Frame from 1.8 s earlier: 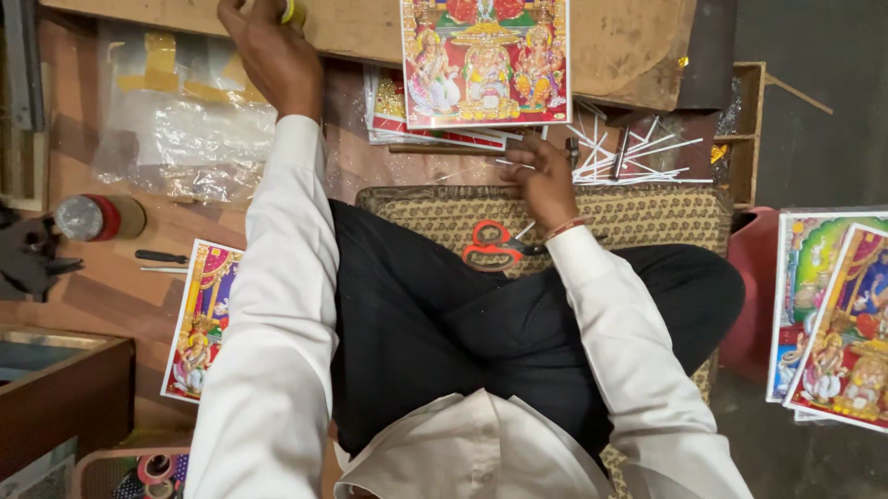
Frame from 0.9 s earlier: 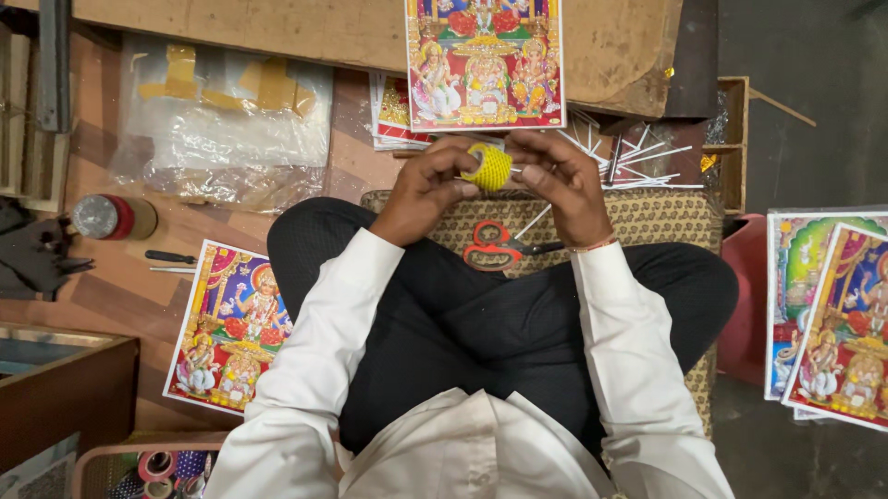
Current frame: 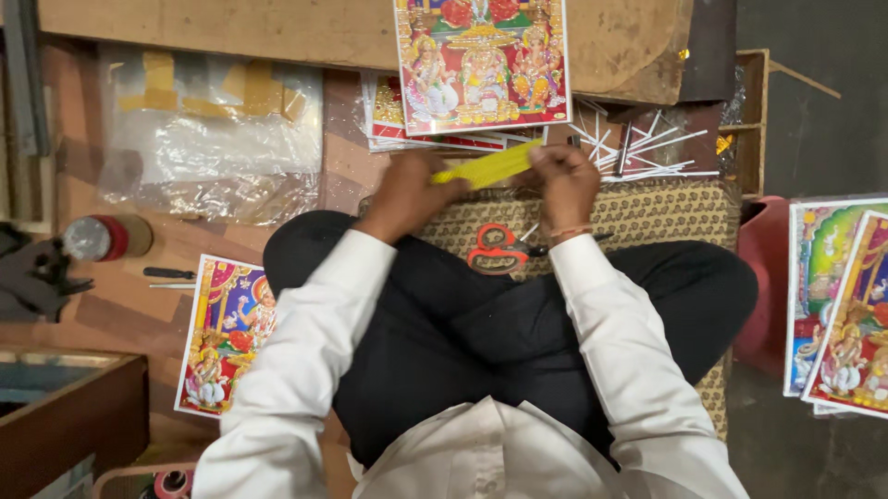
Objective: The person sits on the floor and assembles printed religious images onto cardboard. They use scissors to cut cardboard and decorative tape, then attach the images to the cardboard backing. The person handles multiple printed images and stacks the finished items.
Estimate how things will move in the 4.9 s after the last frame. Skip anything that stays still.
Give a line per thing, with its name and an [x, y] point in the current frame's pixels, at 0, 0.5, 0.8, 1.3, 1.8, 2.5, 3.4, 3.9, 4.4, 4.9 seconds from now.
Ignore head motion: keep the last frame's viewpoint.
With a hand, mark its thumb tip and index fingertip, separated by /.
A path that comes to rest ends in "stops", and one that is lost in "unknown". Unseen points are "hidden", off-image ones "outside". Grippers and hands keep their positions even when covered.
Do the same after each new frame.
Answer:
yellow dotted tape roll: [438, 177] [383, 157] [385, 149] [385, 148] [385, 147] hidden [399, 166] [411, 157] [417, 154] [418, 153]
left hand: [466, 186]/[444, 176] [417, 160]/[386, 153] [413, 154]/[401, 142] [413, 149]/[403, 144] [414, 148]/[404, 143] [420, 145]/[406, 142] [420, 143]/[414, 139] [426, 133]/[427, 131] stops
right hand: [533, 152]/[539, 151] [570, 137]/[574, 146] [569, 137]/[572, 144] [572, 133]/[574, 142] [572, 133]/[574, 141] [579, 125]/[581, 141] [581, 118]/[595, 108] [470, 162]/[467, 120] [548, 154]/[579, 99] [571, 111]/[575, 81]

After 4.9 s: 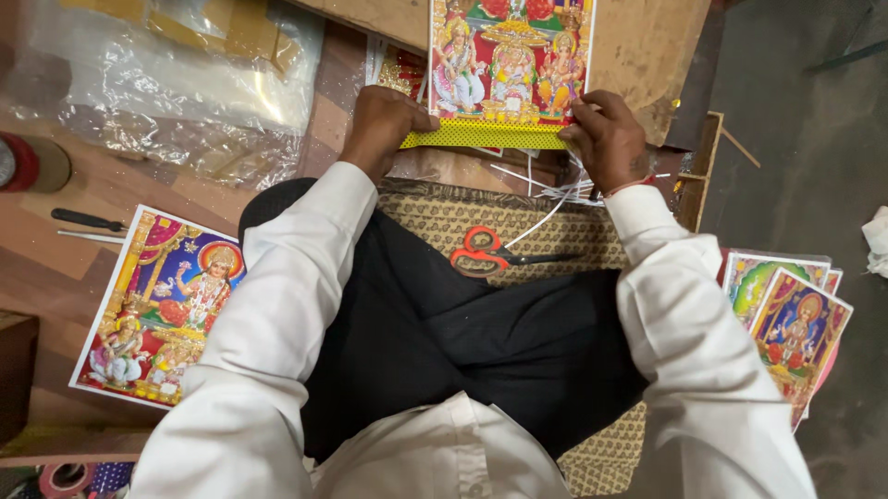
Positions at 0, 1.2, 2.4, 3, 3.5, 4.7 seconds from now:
yellow dotted tape roll: [409, 139] [427, 131] [423, 131] [422, 131] [361, 12] outside
deity picture on cardboard backing: [509, 58] [509, 58] [509, 58] [509, 58] [509, 58] [528, 44]
orange-handled scissors: [499, 256] [505, 253] [456, 207] [454, 205] [477, 237] [489, 246]
left hand: [428, 120]/[425, 117] [448, 104]/[448, 102] [439, 107]/[435, 110] [439, 105]/[434, 111] [383, 19]/outside [461, 124]/[472, 88]
right hand: [564, 131]/[574, 104] [479, 237]/[479, 241] [454, 224]/[443, 204] [449, 223]/[444, 203] [478, 276]/[486, 232] [533, 126]/[532, 95]

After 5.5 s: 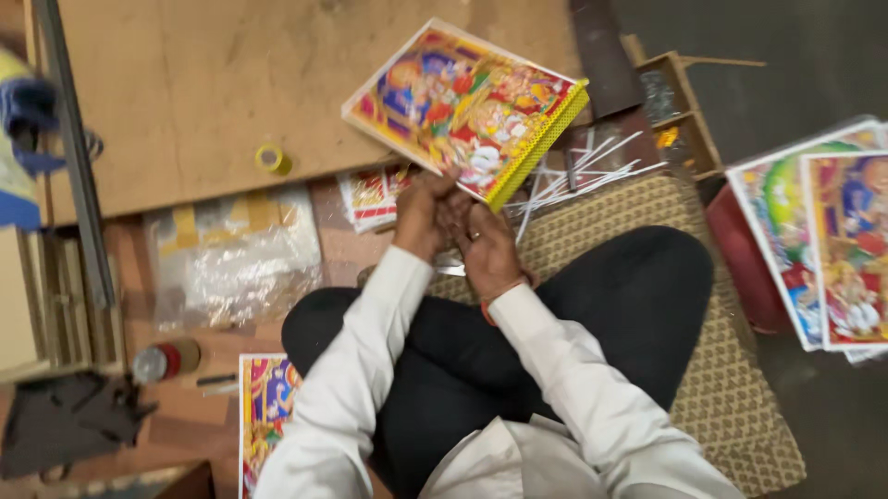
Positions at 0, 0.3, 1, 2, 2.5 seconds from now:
deity picture on cardboard backing: [465, 111] [518, 87] [549, 181] [555, 200] [550, 196]
left hand: [453, 168]/[450, 172] [492, 173]/[478, 158] [489, 172]/[482, 151] [531, 202]/[540, 166] [471, 176]/[463, 167]
right hand: [479, 206]/[470, 200] [544, 151]/[551, 136] [629, 180]/[661, 146] [572, 190]/[560, 165] [647, 167]/[647, 152]

